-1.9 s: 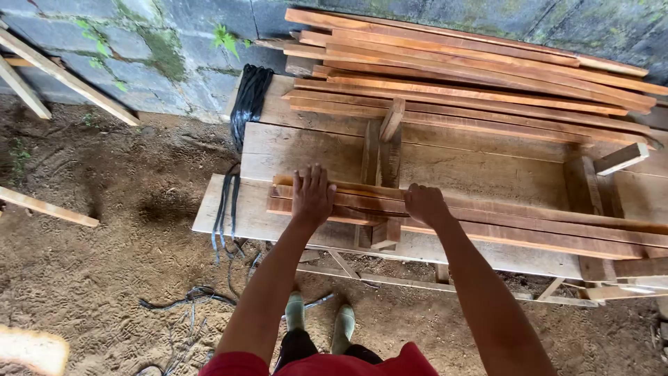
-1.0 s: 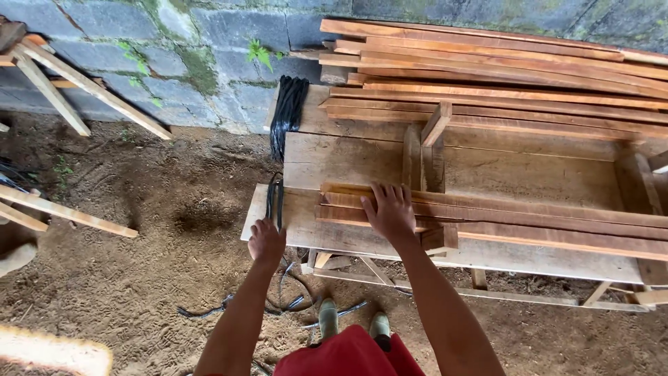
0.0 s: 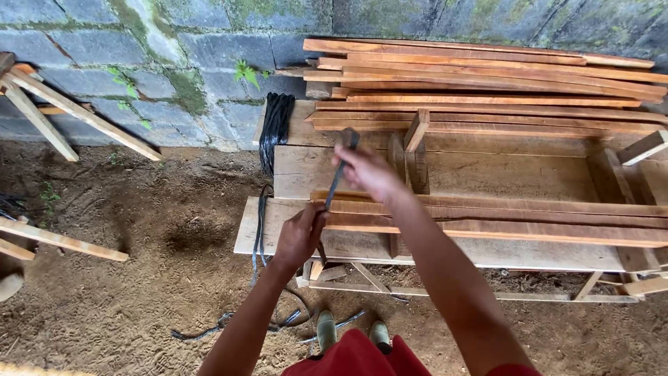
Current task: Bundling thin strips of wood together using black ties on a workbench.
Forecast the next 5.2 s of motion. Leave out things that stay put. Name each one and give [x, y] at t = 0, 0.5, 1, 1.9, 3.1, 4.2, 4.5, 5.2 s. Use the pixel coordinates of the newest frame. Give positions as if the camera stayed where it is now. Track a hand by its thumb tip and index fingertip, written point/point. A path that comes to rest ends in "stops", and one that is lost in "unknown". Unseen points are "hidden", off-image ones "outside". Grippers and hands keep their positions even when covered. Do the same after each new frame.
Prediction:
black plastic tie: [333, 190] [297, 183] [343, 230] [483, 205] [419, 130] [419, 140] [413, 149] [414, 153]
left hand: [328, 214]/[324, 209] [270, 260]/[265, 258] [338, 278]/[340, 277] [413, 234]/[421, 233] [402, 161]/[398, 167] [388, 165]/[390, 175] [368, 181]/[369, 190] [376, 163]/[387, 170]
right hand: [335, 137]/[334, 157] [333, 119]/[323, 122] [370, 171]/[368, 176] [422, 170]/[411, 164] [397, 157]/[396, 167] [401, 176]/[396, 170] [409, 168]/[405, 170] [391, 147]/[384, 156]

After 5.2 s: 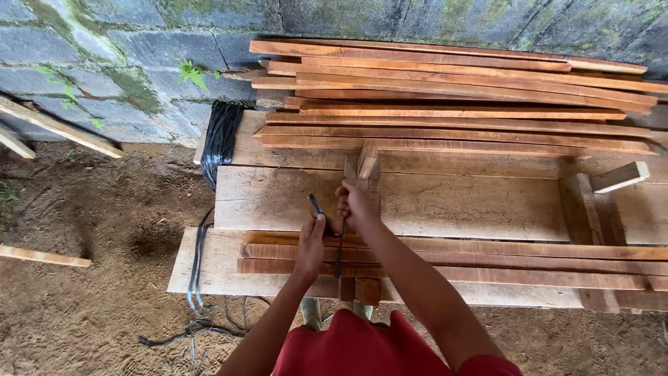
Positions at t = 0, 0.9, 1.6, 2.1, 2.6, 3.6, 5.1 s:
black plastic tie: [340, 240] [336, 245] [333, 238] [342, 231] [341, 224] [343, 240] [343, 231]
left hand: [319, 216]/[332, 223] [326, 249]/[333, 255] [329, 270]/[328, 241] [339, 240]/[348, 232] [336, 225]/[349, 234] [340, 237]/[346, 252] [332, 203]/[342, 217]
right hand: [347, 182]/[338, 194] [326, 204]/[330, 212] [321, 202]/[323, 208] [344, 189]/[342, 198] [333, 180]/[335, 190] [322, 195]/[325, 209] [348, 238]/[353, 244]

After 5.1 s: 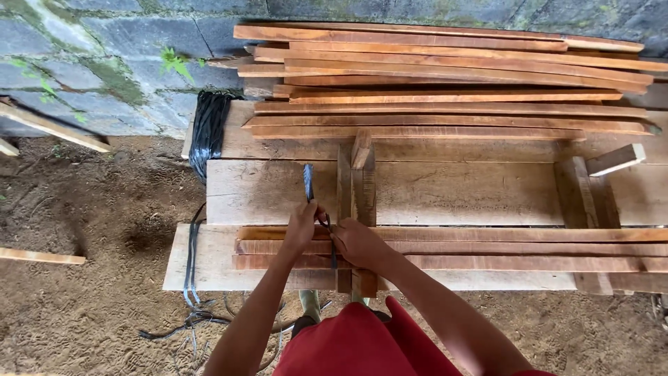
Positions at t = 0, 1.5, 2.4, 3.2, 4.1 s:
left hand: [316, 200]/[326, 214] [340, 225]/[328, 224] [331, 224]/[329, 226] [330, 225]/[324, 224] [332, 229]/[328, 224]
right hand: [332, 236]/[338, 241] [323, 200]/[316, 201] [336, 228]/[332, 222] [334, 226]/[330, 223] [326, 211]/[330, 219]

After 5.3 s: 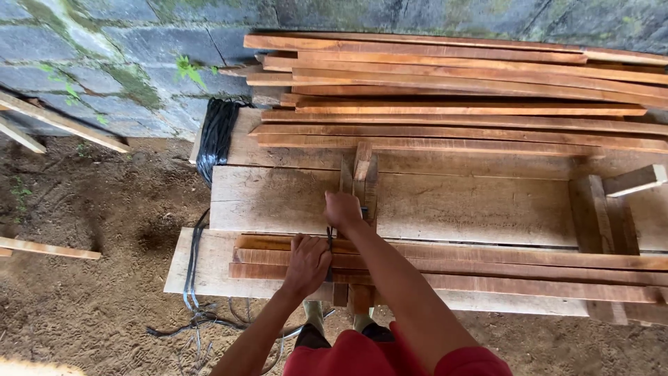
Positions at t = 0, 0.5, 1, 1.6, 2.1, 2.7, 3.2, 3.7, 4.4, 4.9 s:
bundle of thin wood strips: [482, 272] [482, 272] [490, 269] [489, 252] stops
black plastic tie: [194, 261] [194, 261] [194, 261] [196, 246] [189, 250] [347, 288] [548, 315] [566, 253] [617, 192] [570, 204]
left hand: [329, 247]/[327, 259] [312, 237]/[311, 236] [318, 262]/[315, 242] [191, 268]/[190, 266] [193, 271]/[193, 272] [345, 299]/[336, 294] [538, 272]/[537, 265] [575, 246]/[577, 250] [491, 243]/[486, 223] [540, 278]/[532, 226]
right hand: [328, 203]/[329, 201] [321, 232]/[326, 224] [331, 261]/[341, 236] [327, 272]/[339, 255] [330, 269]/[340, 254] [358, 300]/[334, 283] [587, 334]/[578, 338] [592, 269]/[582, 253] [627, 196]/[622, 196] [563, 206]/[560, 210]

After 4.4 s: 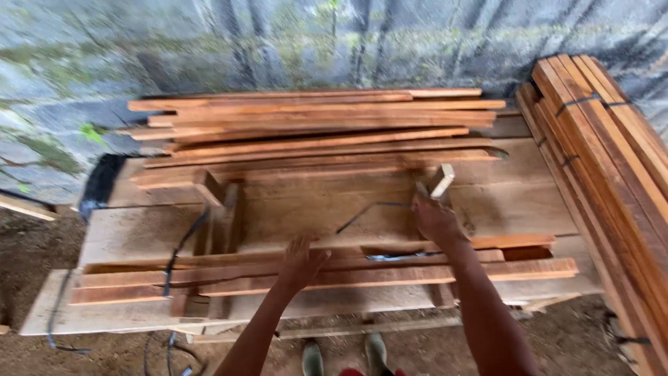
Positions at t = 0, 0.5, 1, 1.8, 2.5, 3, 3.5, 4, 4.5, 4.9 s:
bundle of thin wood strips: [329, 270] [329, 270] [329, 270] [308, 275] [317, 263] stops
black plastic tie: [402, 206] [392, 221] [402, 232] [433, 248] [387, 239] [410, 286] [406, 239] [397, 230] [396, 232] [400, 247]
left hand: [321, 263]/[314, 245] [366, 292]/[353, 244] [363, 288]/[352, 242] [371, 290]/[366, 282] [388, 297]/[395, 290] [401, 308]/[412, 294] [404, 270]/[407, 266] [395, 228]/[395, 234] [395, 228]/[395, 235] [398, 235]/[398, 241]
right hand: [412, 208]/[415, 209] [389, 224]/[394, 228] [389, 230]/[391, 231] [376, 237]/[378, 239] [387, 231]/[389, 230] [415, 244]/[410, 249] [407, 218]/[402, 218] [395, 218]/[392, 216] [395, 224]/[390, 227] [410, 238]/[408, 237]

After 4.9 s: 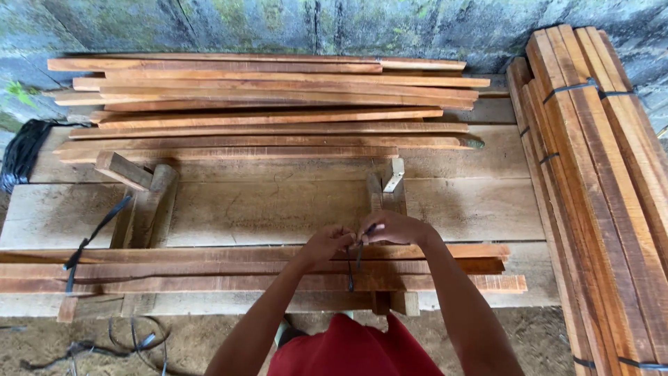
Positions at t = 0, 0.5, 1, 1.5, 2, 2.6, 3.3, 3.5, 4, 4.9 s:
left hand: [353, 236]/[353, 242] [343, 221]/[354, 235] [336, 235]/[332, 247] [341, 219]/[352, 230] [338, 248]/[344, 261] [346, 262]/[354, 273] [349, 242]/[354, 259] [350, 250]/[354, 269] [351, 246]/[354, 261] [341, 204]/[333, 216]
right hand: [364, 241]/[362, 240] [363, 236]/[356, 230] [374, 229]/[372, 225] [354, 198]/[349, 206] [346, 196]/[348, 210] [333, 215]/[341, 229] [338, 209]/[344, 217] [335, 216]/[340, 224] [333, 212]/[338, 224] [363, 251]/[352, 244]

